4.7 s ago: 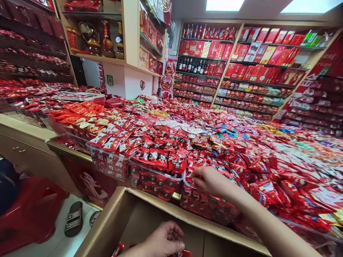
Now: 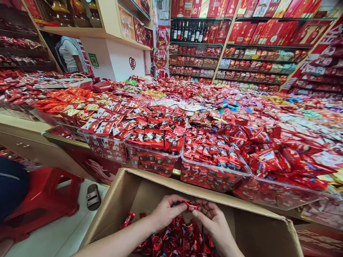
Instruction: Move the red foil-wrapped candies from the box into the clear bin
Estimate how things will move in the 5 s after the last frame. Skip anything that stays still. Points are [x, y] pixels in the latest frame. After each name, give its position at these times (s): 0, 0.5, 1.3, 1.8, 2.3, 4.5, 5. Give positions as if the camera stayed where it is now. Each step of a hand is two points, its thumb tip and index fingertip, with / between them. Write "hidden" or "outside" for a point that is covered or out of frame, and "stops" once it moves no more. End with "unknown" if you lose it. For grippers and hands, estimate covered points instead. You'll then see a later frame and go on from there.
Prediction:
red foil-wrapped candy: [191, 206] [191, 208] [213, 183] [193, 144] hidden hidden hidden
red foil-wrapped candy: hidden hidden [174, 208] [178, 208] [181, 207] [235, 142] hidden
right hand: [195, 211]/[196, 204] [199, 208]/[196, 204] [223, 182]/[219, 179] [196, 144]/[193, 147] [199, 142]/[196, 143] [234, 146]/[232, 150] unknown

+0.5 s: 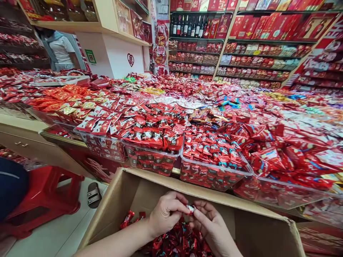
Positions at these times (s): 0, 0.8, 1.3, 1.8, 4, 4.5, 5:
red foil-wrapped candy: [190, 208] [213, 183] [193, 143] hidden hidden hidden hidden
red foil-wrapped candy: hidden [173, 208] [177, 208] [181, 208] [236, 141] hidden hidden
left hand: [183, 211]/[192, 212] [186, 210]/[186, 204] unknown
right hand: [198, 209]/[196, 204] [224, 183]/[219, 179] [196, 143]/[193, 145] [199, 141]/[196, 141] [235, 145]/[233, 149] unknown

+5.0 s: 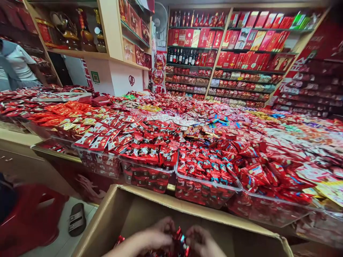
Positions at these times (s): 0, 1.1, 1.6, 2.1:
red foil-wrapped candy: [181, 238] hidden [213, 147] hidden
left hand: [182, 246]/[178, 232] [179, 234]/[181, 229] [176, 233]/[174, 221] [181, 231]/[181, 219]

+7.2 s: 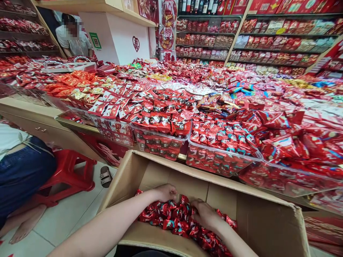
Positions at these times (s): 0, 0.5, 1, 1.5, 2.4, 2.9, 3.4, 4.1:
red foil-wrapped candy: hidden hidden [188, 192] [186, 192] [218, 124] hidden hidden hidden
red foil-wrapped candy: hidden hidden hidden hidden [180, 190] [179, 192] [183, 201] [194, 196]

